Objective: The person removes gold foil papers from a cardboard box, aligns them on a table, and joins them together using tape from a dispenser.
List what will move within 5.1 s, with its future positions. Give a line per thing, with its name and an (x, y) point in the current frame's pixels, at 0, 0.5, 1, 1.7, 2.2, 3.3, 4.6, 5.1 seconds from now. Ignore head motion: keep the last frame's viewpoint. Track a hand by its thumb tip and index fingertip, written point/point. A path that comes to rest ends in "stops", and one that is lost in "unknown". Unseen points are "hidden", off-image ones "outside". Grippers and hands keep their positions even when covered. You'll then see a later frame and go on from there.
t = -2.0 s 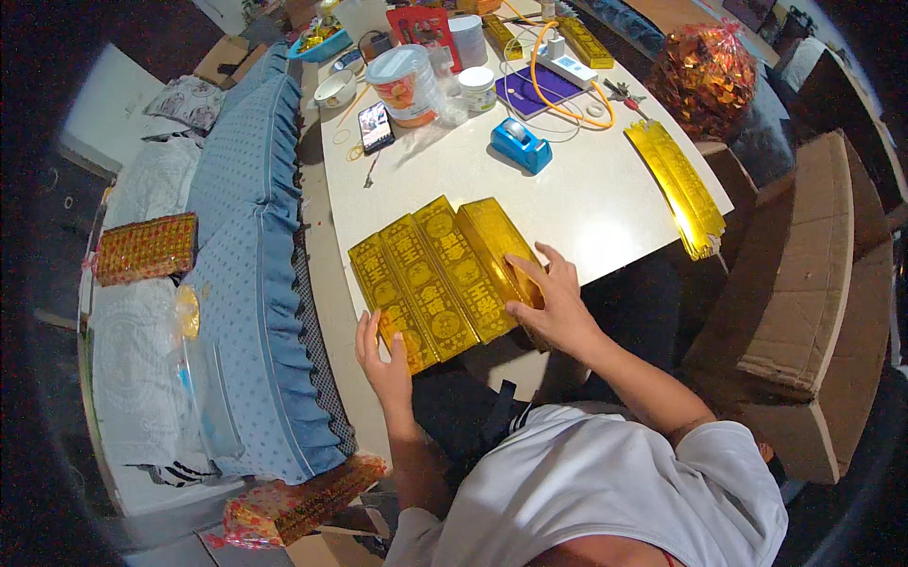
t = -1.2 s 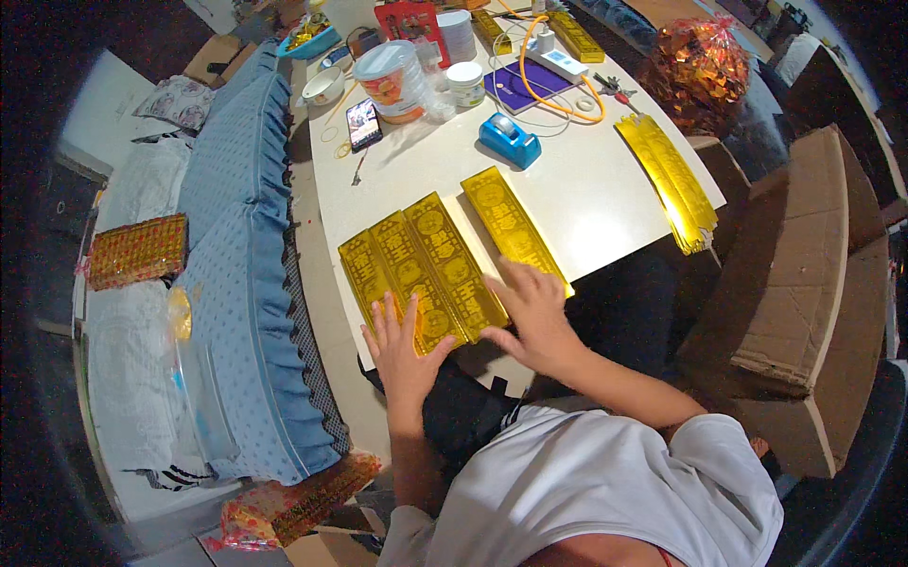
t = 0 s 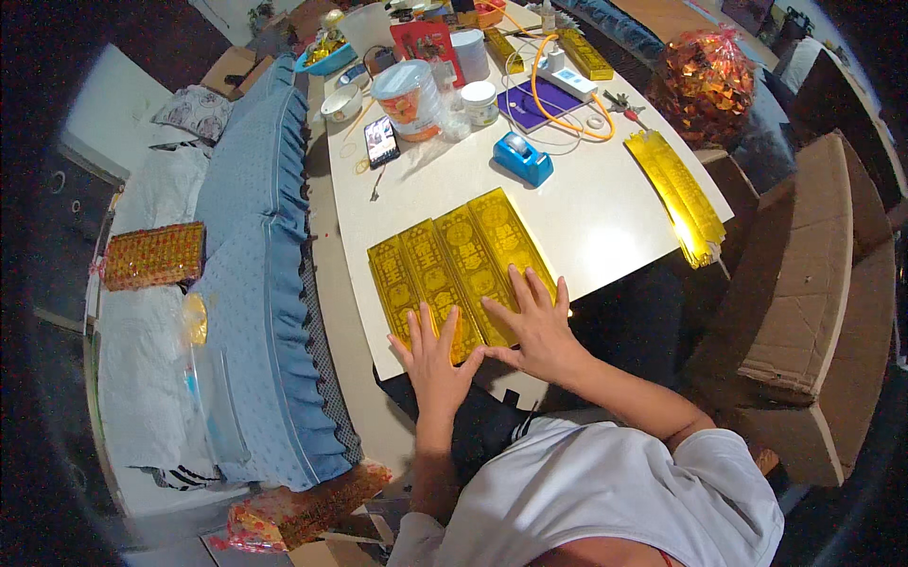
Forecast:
gold foil paper bar: (391, 294) (385, 293) (386, 290) (382, 303) (382, 303) (410, 285) stops
gold foil paper bar: (429, 284) (423, 281) (426, 278) (421, 290) (421, 290) (448, 278) (453, 273) (454, 272)
gold foil paper bar: (475, 275) (475, 272) (505, 278) (548, 276) (553, 274) (533, 259) (526, 241) (527, 240)
gold foil paper bar: (514, 252) (514, 252) (528, 243) (546, 236) (506, 258) (492, 259) stops
right hand: (489, 352)/(489, 299) (489, 356)/(496, 295) (546, 342)/(527, 287) (596, 303)/(591, 268) (574, 253)/(578, 221) (554, 350)/(539, 293) (543, 322)/(527, 288) (543, 318)/(527, 284)

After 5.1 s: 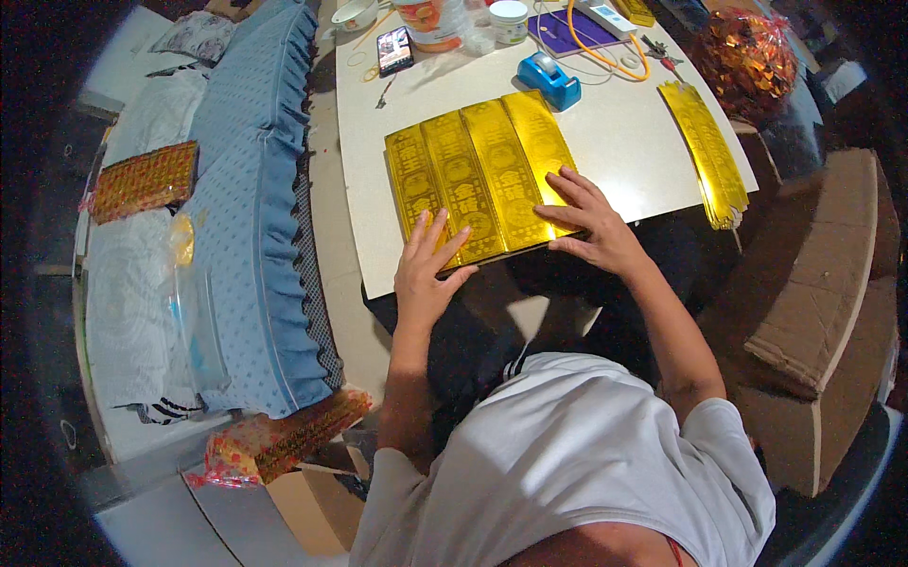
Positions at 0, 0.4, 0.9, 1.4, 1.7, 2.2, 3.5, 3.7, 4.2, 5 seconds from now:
blue tape dispenser: (549, 82) (549, 82) (549, 82) (549, 82) (549, 82) (549, 82) (625, 137) (629, 138) (618, 133) (619, 134)
left hand: (470, 272)/(465, 229) (469, 275)/(467, 236) (468, 276)/(467, 237) (458, 288)/(447, 220) (461, 283)/(456, 227) (457, 277)/(459, 235) (615, 242)/(622, 229) (624, 188)/(634, 190) (609, 151)/(630, 159) (615, 151)/(629, 162)
right hand: (553, 248)/(540, 209) (556, 248)/(543, 210) (557, 248)/(544, 210) (561, 248)/(545, 200) (561, 248)/(547, 195) (558, 249)/(548, 197) (630, 161)/(652, 152) (643, 149)/(651, 149) (625, 136)/(629, 145) (677, 273)/(678, 286)

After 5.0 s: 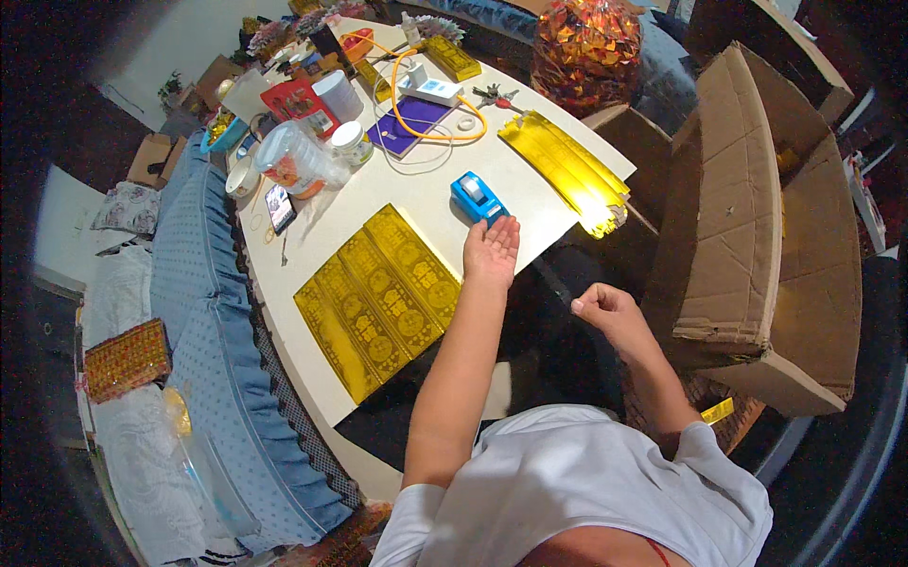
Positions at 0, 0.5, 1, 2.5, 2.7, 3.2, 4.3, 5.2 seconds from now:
strip of clear tape: (541, 268) (552, 279) (554, 278) (387, 364) (391, 379) (399, 385) (398, 354) (406, 344)
left hand: (480, 219)/(500, 219) (484, 212)/(498, 219) (497, 210)/(499, 217) (274, 361)/(267, 362) (294, 398)/(290, 397) (319, 408)/(316, 410) (339, 398)/(339, 399) (356, 390)/(354, 393)
right hand: (572, 303)/(580, 313) (594, 327)/(603, 337) (603, 335)/(610, 344) (490, 345)/(501, 338) (476, 350)/(483, 339) (473, 351)/(476, 342) (456, 297)/(439, 266) (460, 293)/(454, 271)

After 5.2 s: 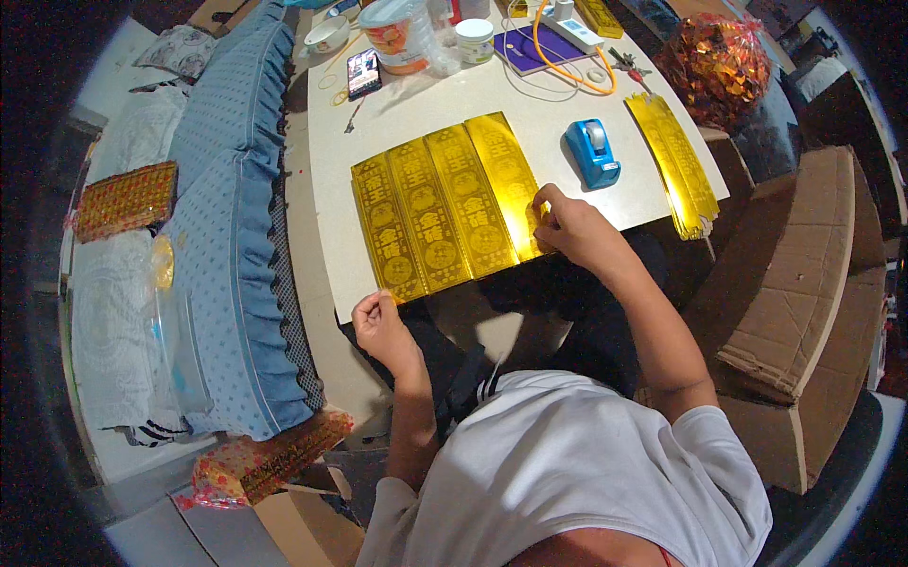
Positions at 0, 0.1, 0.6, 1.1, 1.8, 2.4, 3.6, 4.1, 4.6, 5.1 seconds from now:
strip of clear tape: hidden hidden hidden hidden hidden hidden (626, 228) (633, 265) (630, 265) (527, 180)
left hand: (383, 291)/(379, 294) (383, 292)/(379, 294) (387, 291)/(375, 292) (383, 289)/(368, 278) (380, 289)/(373, 279) (456, 245)/(449, 229) (578, 165)/(599, 178) (597, 164)/(601, 174) (602, 175)/(600, 175) (425, 103)/(418, 105)
right hand: (541, 230)/(543, 206) (541, 231)/(544, 206) (544, 230)/(542, 194) (540, 230)/(544, 196) (539, 230)/(538, 187) (595, 161)/(609, 153) (637, 254)/(643, 269) (658, 338)/(665, 351) (654, 340)/(659, 350) (616, 238)/(620, 237)

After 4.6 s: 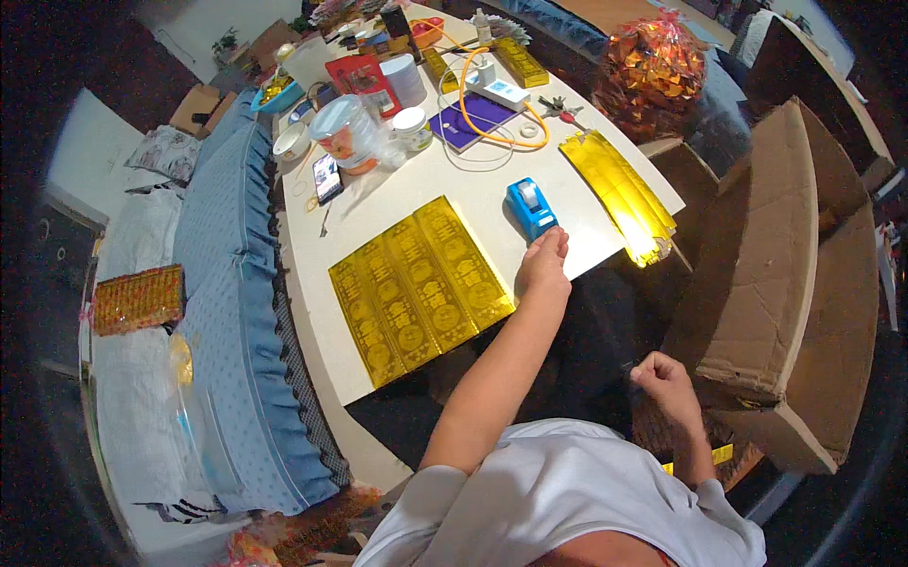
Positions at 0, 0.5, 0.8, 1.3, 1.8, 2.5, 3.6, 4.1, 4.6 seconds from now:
gold foil paper bar: (363, 322) (363, 322) (363, 322) (363, 322) (363, 322) (363, 322) (366, 319) (364, 319) (296, 304)
gold foil paper bar: (397, 303) (397, 303) (397, 303) (397, 303) (397, 303) (397, 303) (399, 301) (399, 301) (344, 274)
gold foil paper bar: (464, 261) (464, 261) (464, 261) (464, 261) (464, 261) (464, 261) (469, 263) (469, 264) (451, 221)
gold foil paper bar: (431, 283) (431, 283) (431, 283) (431, 283) (431, 283) (431, 283) (436, 282) (435, 284) (396, 246)
strip of clear tape: (594, 306) (467, 258) (394, 243) (392, 239) (395, 245) (395, 246) hidden hidden hidden
left hand: (553, 227)/(553, 227) (368, 210)/(363, 212) (313, 255)/(310, 257) (324, 271)/(322, 273) (331, 277)/(330, 278) (335, 279)/(334, 280) (343, 288)/(345, 287) (352, 309)/(348, 297) (288, 305)/(285, 283)
right hand: (633, 372)/(641, 379) (565, 288)/(570, 285) (481, 222)/(484, 218) (454, 205)/(452, 183) (448, 204)/(448, 187) (454, 201)/(451, 194) (457, 213)/(465, 215) (473, 248)/(476, 242) (472, 199)/(464, 198)

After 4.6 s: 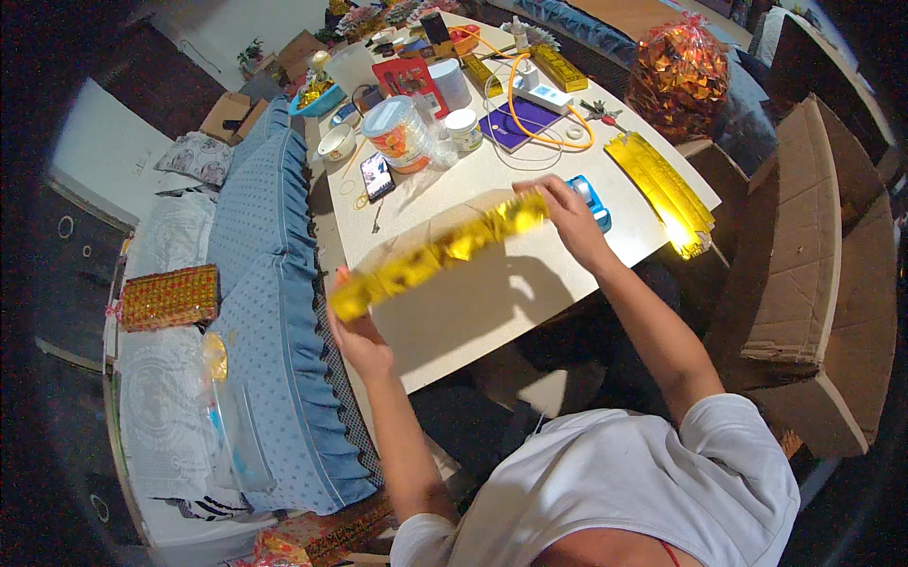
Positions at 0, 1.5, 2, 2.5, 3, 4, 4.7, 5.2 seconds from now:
gold foil paper bar: (356, 293) (414, 304) stops
gold foil paper bar: (407, 264) (447, 285) stops
gold foil paper bar: (515, 213) (512, 247) stops
gold foil paper bar: (461, 237) (479, 267) stops
strip of clear tape: hidden hidden hidden (633, 269) (641, 291) (514, 289) (460, 279) (462, 280)
left hand: (343, 298)/(338, 277) (557, 313)/(554, 283) (572, 222)/(593, 225) (576, 222)/(592, 225) (589, 218)/(591, 224) (416, 248)/(411, 247) (390, 305)/(389, 309) (399, 314)/(399, 319)
right hand: (532, 194)/(521, 194) (590, 211)/(598, 207) (586, 201)/(589, 210) (648, 292)/(649, 302) (674, 346)/(674, 353) (602, 307)/(606, 304) (528, 243)/(519, 216) (521, 243)/(516, 223)

